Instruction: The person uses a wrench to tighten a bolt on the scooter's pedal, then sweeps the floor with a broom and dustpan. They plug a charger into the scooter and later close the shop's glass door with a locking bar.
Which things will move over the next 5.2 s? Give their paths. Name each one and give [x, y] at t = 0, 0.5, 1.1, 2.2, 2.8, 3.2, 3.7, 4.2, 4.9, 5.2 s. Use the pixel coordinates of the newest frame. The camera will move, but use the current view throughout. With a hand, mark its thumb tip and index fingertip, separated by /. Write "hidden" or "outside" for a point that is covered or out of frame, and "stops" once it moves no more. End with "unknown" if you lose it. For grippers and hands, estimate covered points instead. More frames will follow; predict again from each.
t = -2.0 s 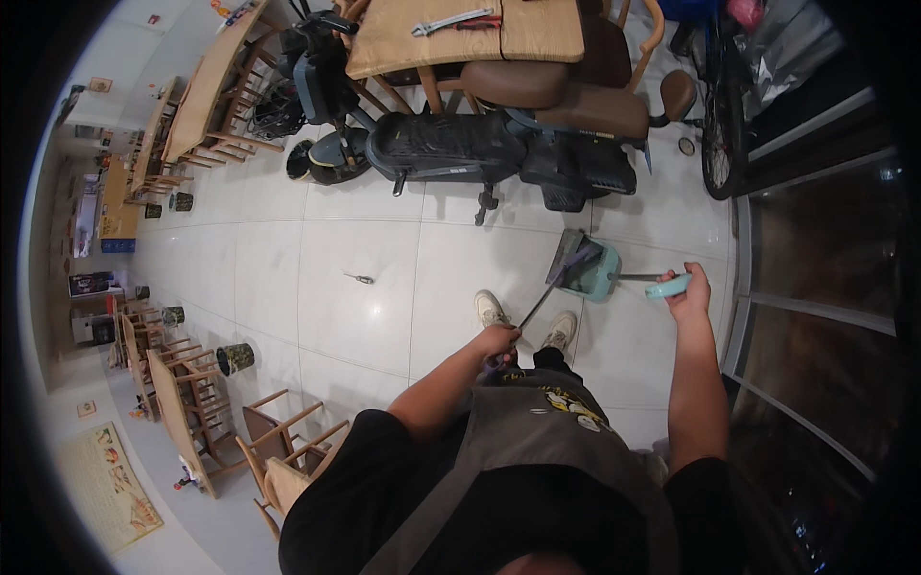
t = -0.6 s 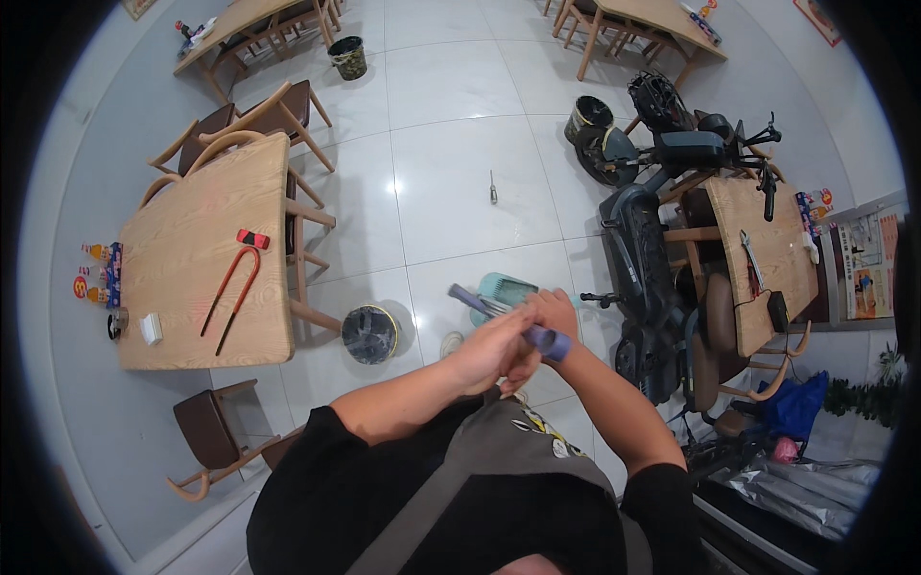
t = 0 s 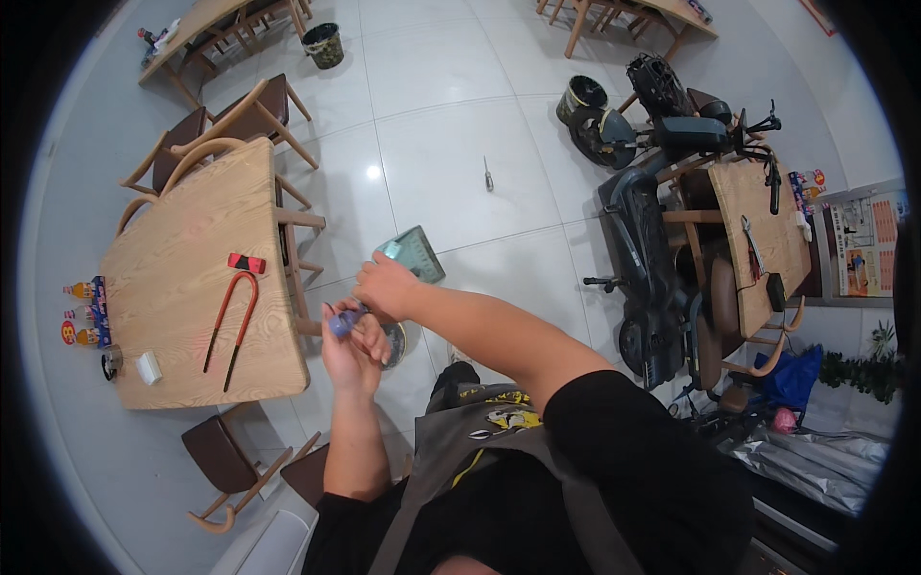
purple broom: [347, 321] [334, 294] [437, 268] stops
left hand: [323, 307]/[357, 308] [268, 291]/[292, 277] [276, 334]/[298, 322] [757, 189]/[756, 191] [732, 192]/[730, 191] [698, 201]/[697, 197] [675, 210]/[669, 200] [703, 208]/[694, 194] [725, 204]/[718, 190] [728, 204]/[722, 192]
right hand: [373, 311]/[371, 300] [495, 292]/[494, 262] [694, 348]/[664, 331] [683, 378]/[673, 376] [716, 325]/[711, 327] [696, 328]/[693, 331] [684, 340]/[679, 343] [691, 334]/[688, 336] [702, 328]/[699, 329] [703, 327]/[701, 328]

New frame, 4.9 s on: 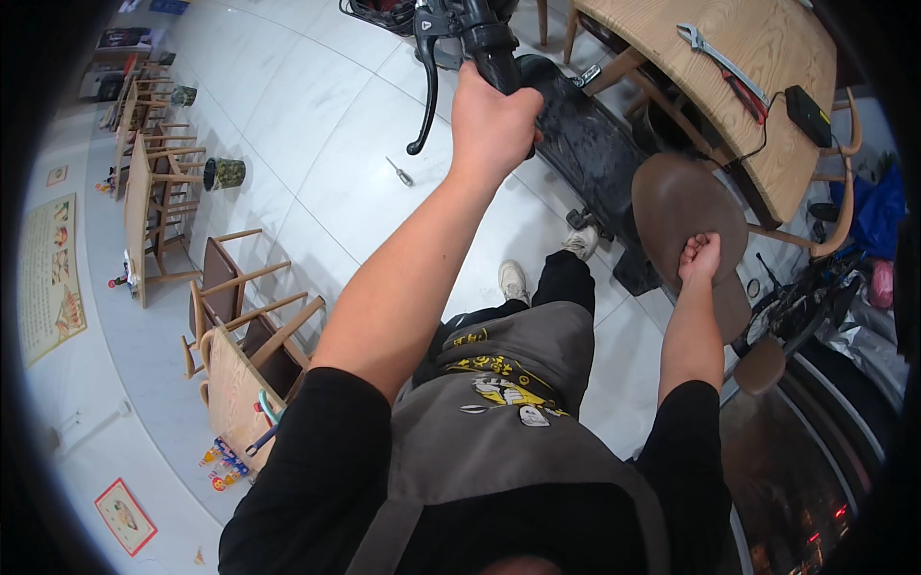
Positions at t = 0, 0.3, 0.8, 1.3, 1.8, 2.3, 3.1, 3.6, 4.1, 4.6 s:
black electric scooter with brown seat: [593, 151] [595, 157] [601, 160] [608, 170] [589, 157] [580, 157] [574, 149] [562, 139] stops
black charger with cable: [807, 115] [807, 115] [807, 115] [807, 115] [807, 115] [807, 115] [819, 130] [850, 303] [824, 345] [806, 327]
left hand: [530, 97]/[506, 79] [538, 90]/[514, 76] [549, 89]/[521, 75] [543, 75]/[525, 64] [498, 153]/[475, 131] [448, 191]/[434, 166] [390, 200]/[381, 188] [403, 176]/[389, 176] [638, 357]/[648, 337] [747, 395]/[746, 384]
right hand: [708, 232]/[700, 239] [708, 231]/[702, 237] [710, 230]/[704, 235] [711, 229]/[706, 234] [693, 250]/[687, 258] [684, 251]/[673, 257] [814, 152]/[807, 154] [893, 330]/[887, 332] [823, 400]/[815, 402] [776, 353]/[769, 357]

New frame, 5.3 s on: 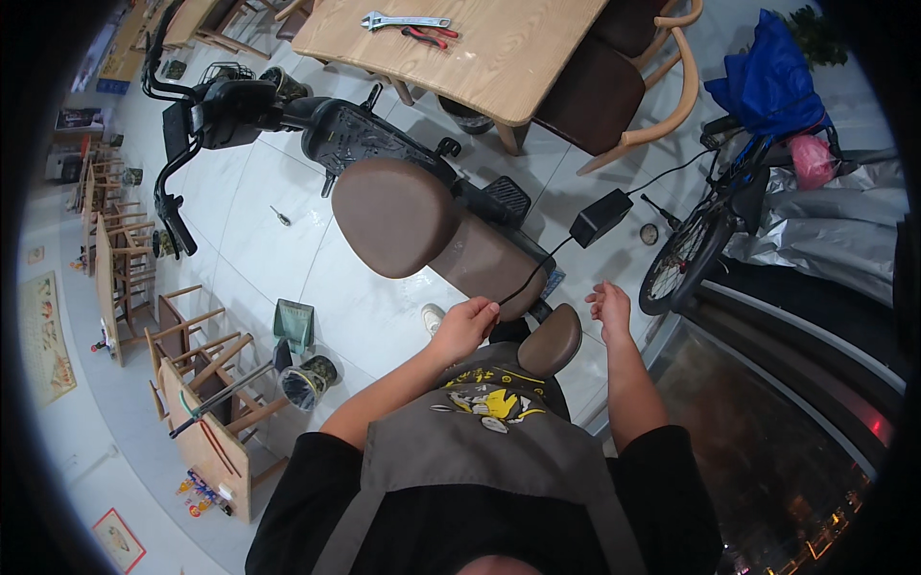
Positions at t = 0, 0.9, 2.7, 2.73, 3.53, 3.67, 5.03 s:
black charger with cable: [600, 217] [583, 189] [757, 118] [755, 117] [733, 127] [719, 152] [618, 197]
wooden chair with brown seat: [604, 98] [604, 98] [625, 83] [626, 83] [655, 183] [668, 193] [640, 171]
left hand: [496, 307]/[495, 323] [484, 285]/[483, 301] unknown
right hand: [602, 280]/[592, 289] [558, 311]/[555, 316] [625, 141]/[616, 134] [625, 143]/[618, 136] [668, 253]/[666, 256] [673, 259]/[671, 261] [571, 325]/[563, 323]

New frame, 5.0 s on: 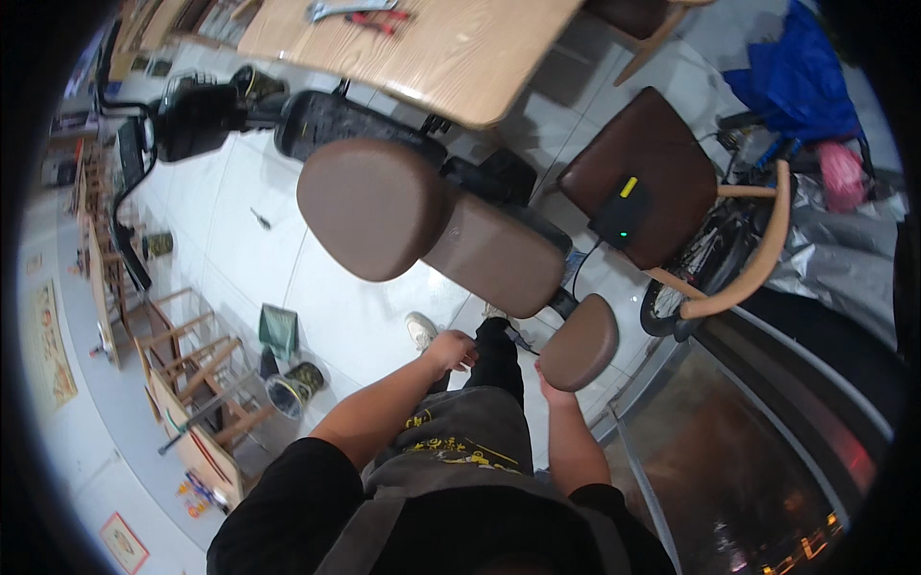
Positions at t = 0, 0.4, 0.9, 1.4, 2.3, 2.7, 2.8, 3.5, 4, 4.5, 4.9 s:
black charger with cable: [622, 210] [601, 211] [553, 272] [572, 252] [581, 253] [580, 257] [582, 258] [618, 207] stops
left hand: [476, 342]/[480, 345] [494, 309]/[502, 314] [503, 293]/[508, 293] [499, 283]/[504, 279] [498, 268]/[514, 282] [502, 266]/[512, 285] [505, 265]/[515, 284] [345, 319]/[366, 286] [299, 393]/[298, 377] [263, 400]/[262, 391] [338, 430]/[345, 432]
right hand: [561, 351]/[553, 348] [516, 341]/[507, 345] [514, 311]/[515, 299] [510, 298]/[512, 282] [496, 277]/[500, 277] [537, 232]/[550, 239] [541, 233]/[554, 240] [490, 264]/[503, 266] [412, 345]/[426, 331] [384, 295]/[393, 292] [287, 256]/[295, 252]

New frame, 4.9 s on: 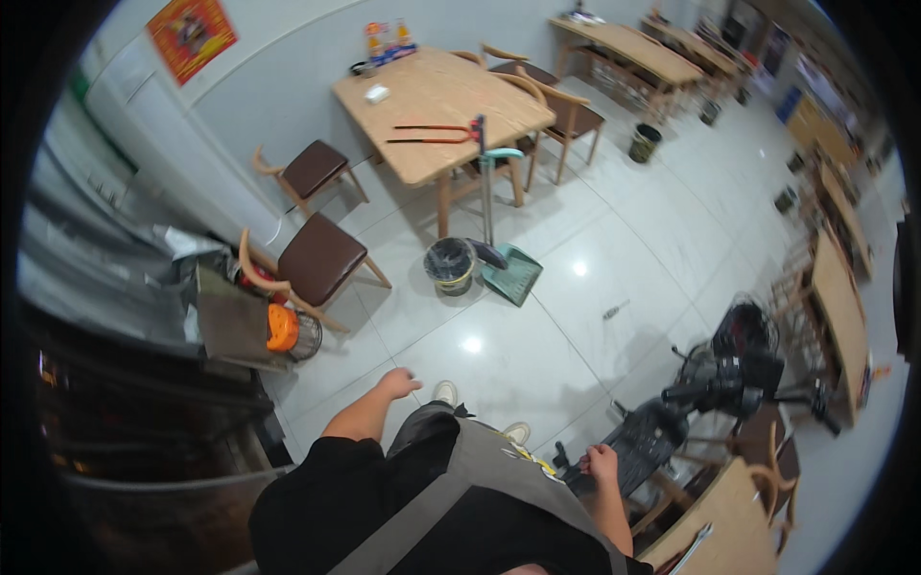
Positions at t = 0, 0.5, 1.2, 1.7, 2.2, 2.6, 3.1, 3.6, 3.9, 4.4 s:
red U-shaped lock: [439, 134] [439, 134] [435, 132] [444, 144] [394, 128] [350, 127] [273, 265] [229, 415] [216, 454] [179, 467]
clear plastic door curtain: hidden [190, 528] [190, 528] [190, 528] [190, 528] [190, 528] [190, 528] [190, 528] [190, 528] [158, 531]
left hand: [420, 389]/[411, 381] [369, 416]/[367, 423] [358, 423]/[364, 430] [378, 389]/[384, 397] [387, 377]/[395, 384] [406, 382]/[414, 386] [321, 366]/[332, 373] [207, 401]/[215, 390] [199, 446]/[201, 440] [180, 454]/[182, 451]
right hand: [587, 448]/[585, 449] [511, 360]/[512, 364] [467, 156]/[474, 147] [487, 147]/[492, 143] [388, 170]/[388, 171] [331, 209]/[329, 213] [269, 288]/[269, 293] [217, 401]/[216, 404] [207, 434]/[209, 446] [163, 484]/[151, 488]

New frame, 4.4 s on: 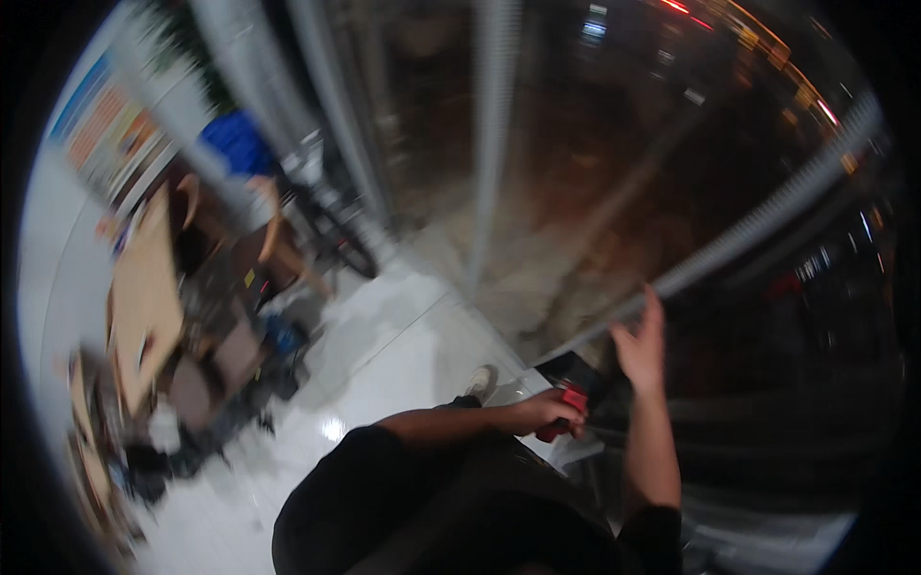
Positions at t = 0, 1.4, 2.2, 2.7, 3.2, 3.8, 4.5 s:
red U-shaped lock: [564, 411] [599, 143] hidden hidden [708, 152] [694, 155] [620, 207]
stainless steel basin: hidden [816, 312] [816, 312] [814, 318] [821, 307] [806, 202] [713, 155]
clear plastic door curtain: [604, 216] hidden hidden hidden hidden [537, 282] [537, 282]
left hand: [581, 422]/[582, 423] [538, 152]/[540, 156] [644, 153]/[644, 157] [679, 153]/[675, 155] [662, 153]/[656, 155] [642, 175]/[642, 181] [579, 244]/[579, 250]
right hand: [620, 327]/[650, 292] [681, 233]/[678, 237] [771, 289]/[766, 288] [799, 329]/[789, 328] [809, 316]/[808, 318] [760, 203]/[758, 205] [701, 181]/[700, 185]

